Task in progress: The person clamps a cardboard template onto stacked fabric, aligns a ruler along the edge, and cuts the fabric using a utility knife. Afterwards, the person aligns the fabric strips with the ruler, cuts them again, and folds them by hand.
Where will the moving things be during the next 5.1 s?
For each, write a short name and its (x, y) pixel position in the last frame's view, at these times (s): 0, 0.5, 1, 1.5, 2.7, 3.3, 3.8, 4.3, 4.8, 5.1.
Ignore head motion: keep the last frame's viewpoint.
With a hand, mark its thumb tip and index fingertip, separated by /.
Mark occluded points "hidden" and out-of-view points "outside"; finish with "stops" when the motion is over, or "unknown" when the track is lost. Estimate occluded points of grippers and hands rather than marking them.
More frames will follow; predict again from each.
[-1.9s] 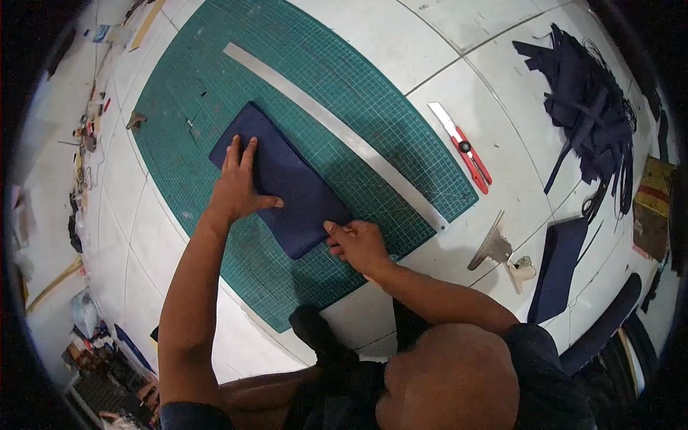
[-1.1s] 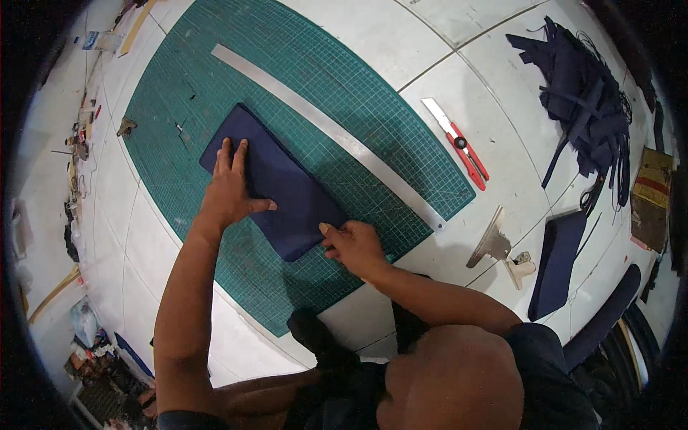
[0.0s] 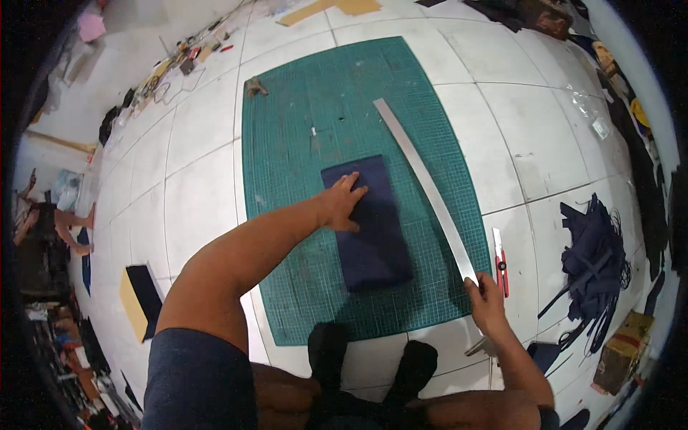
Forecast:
long steel ruler: (429, 186) (397, 195) (365, 207) (365, 205) (361, 210) (355, 214) (355, 210) (357, 209) (356, 208) (357, 201)
left hand: (355, 229)/(365, 182) (358, 229)/(367, 187) (358, 229)/(356, 180) (358, 231)/(357, 173) (352, 224)/(353, 165) stops
right hand: (468, 279)/(470, 279) (427, 305)/(426, 308) (389, 307)/(394, 307) (388, 304)/(392, 306) (385, 300)/(385, 309) (379, 302)/(380, 307) (381, 303)/(382, 307) (381, 302)/(388, 303) (381, 308)/(385, 295) (381, 309)/(384, 294)

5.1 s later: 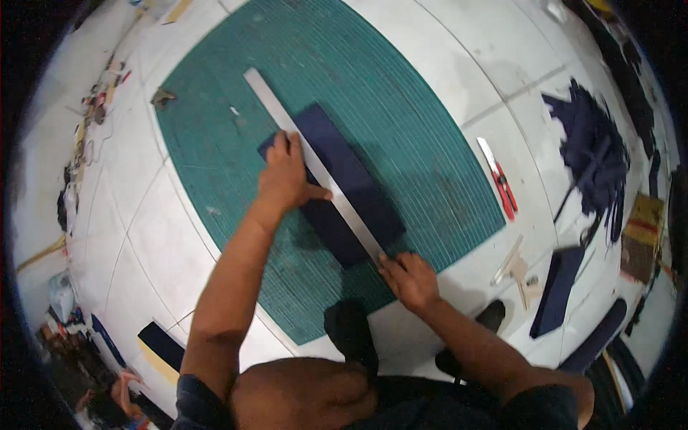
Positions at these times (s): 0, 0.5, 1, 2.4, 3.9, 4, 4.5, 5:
long steel ruler: (314, 164) (318, 166) (320, 163) (329, 170) (336, 184) (334, 184) (337, 186) (343, 187)
red utility knife: (500, 180) (500, 180) (500, 180) (500, 180) (492, 174) (495, 173) (374, 164) (300, 131)
left hand: (325, 193)/(292, 129) (334, 200)/(297, 137) (335, 203)/(298, 138) (338, 197)/(297, 131) (337, 201)/(299, 138) (336, 200)/(298, 138) (339, 203)/(300, 141) (344, 203)/(309, 140)
right hand: (386, 270)/(382, 254) (388, 271)/(386, 259) (391, 274)/(390, 262) (389, 264)/(389, 253) (489, 177)/(498, 167) (491, 175)/(500, 167) (385, 178)/(393, 165) (313, 141)/(325, 134)

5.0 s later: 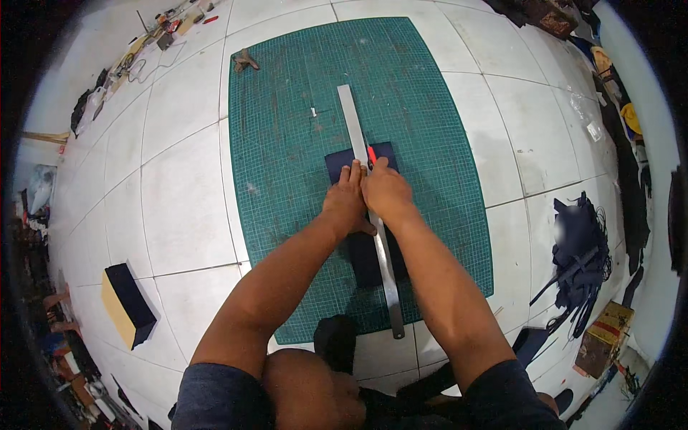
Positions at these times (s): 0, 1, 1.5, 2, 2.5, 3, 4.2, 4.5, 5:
long steel ruler: (375, 217) (372, 210) (369, 212) (373, 227) (371, 210) (371, 213) (372, 209) (364, 207) (353, 213)
red utility knife: (372, 157) (401, 292) (414, 278) (368, 160) (382, 209) (409, 321) (445, 105) (548, 177) (514, 243)
folded navy fabric strip: (386, 154) (386, 154) (386, 154) (386, 154) (386, 154) (386, 154) (426, 184) (483, 183) (513, 198)
left hand: (370, 231)/(363, 165) (370, 230)/(360, 161) (369, 230)/(360, 161) (368, 231)/(365, 166) (370, 230)/(362, 162) (372, 229)/(362, 160) (369, 233)/(360, 164) (365, 231)/(360, 163) (351, 226)/(344, 159)
right hand: (371, 169)/(380, 168) (402, 315)/(411, 307) (415, 302)/(425, 293) (368, 174)/(380, 171) (389, 227)/(395, 220) (419, 339)/(424, 330) (452, 137)/(455, 117) (528, 185)/(541, 181) (501, 245)/(507, 254)

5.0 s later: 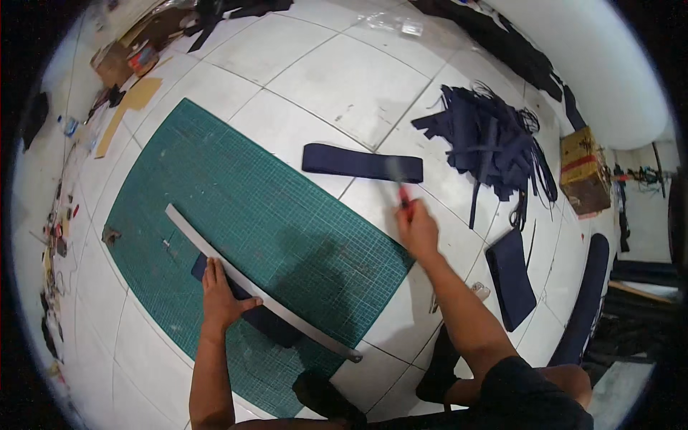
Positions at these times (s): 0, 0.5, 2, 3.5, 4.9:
red utility knife: (403, 196) (387, 235) stops
left hand: (258, 300)/(213, 257) (263, 296)/(223, 258) (244, 297)/(223, 270) stops
right hand: (395, 206)/(410, 207) (356, 294)/(366, 268) (310, 314)/(314, 300) (234, 257)/(220, 236) (234, 263)/(216, 244)

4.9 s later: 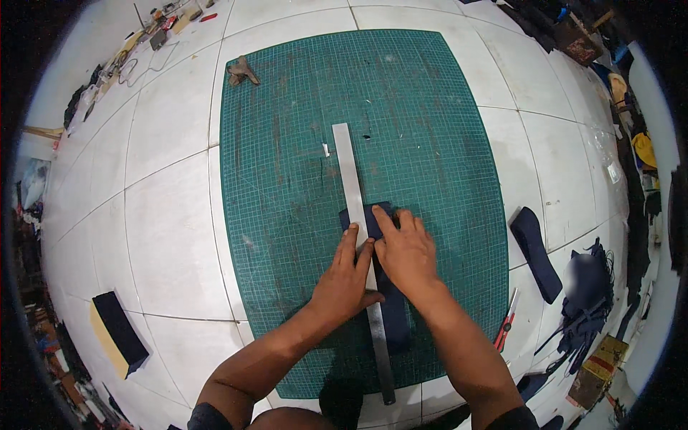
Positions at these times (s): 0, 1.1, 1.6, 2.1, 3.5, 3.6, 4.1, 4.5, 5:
long steel ruler: (369, 269) (363, 273) (362, 272) (360, 271) (359, 282) stops
right hand: (380, 238)/(380, 204) (377, 235)/(370, 205) (375, 234)/(364, 206) (369, 240)/(366, 208) (395, 343)/(399, 334) (389, 359)/(395, 351) (377, 349)/(381, 343) (379, 349)/(382, 343) (382, 349)/(386, 330)

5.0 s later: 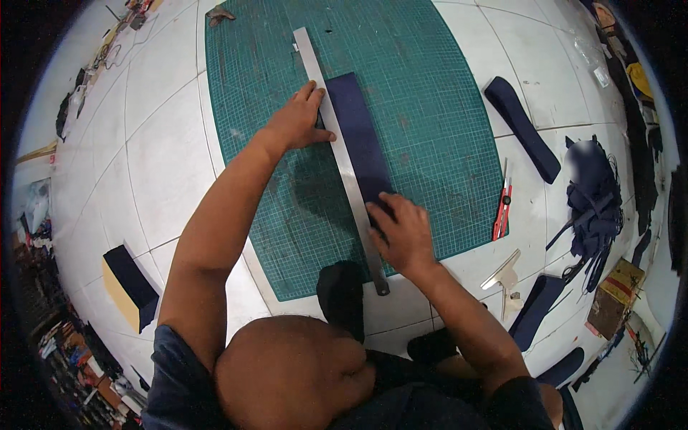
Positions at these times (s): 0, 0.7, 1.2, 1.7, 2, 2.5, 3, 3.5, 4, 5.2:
long steel ruler: (343, 160) (345, 160) (349, 156) (349, 156) (354, 154) (345, 153) (354, 182) (348, 157) (350, 155) (344, 152)
red utility knife: (504, 200) (504, 200) (504, 200) (504, 200) (511, 197) (351, 114) (332, 94) (360, 165) (396, 264) (340, 113)
left hand: (331, 135)/(320, 84) (338, 147)/(323, 95) (344, 170)/(325, 96) (348, 171)/(327, 96) (350, 171)/(329, 96) (342, 170)/(326, 100) (344, 172)/(330, 101) stops

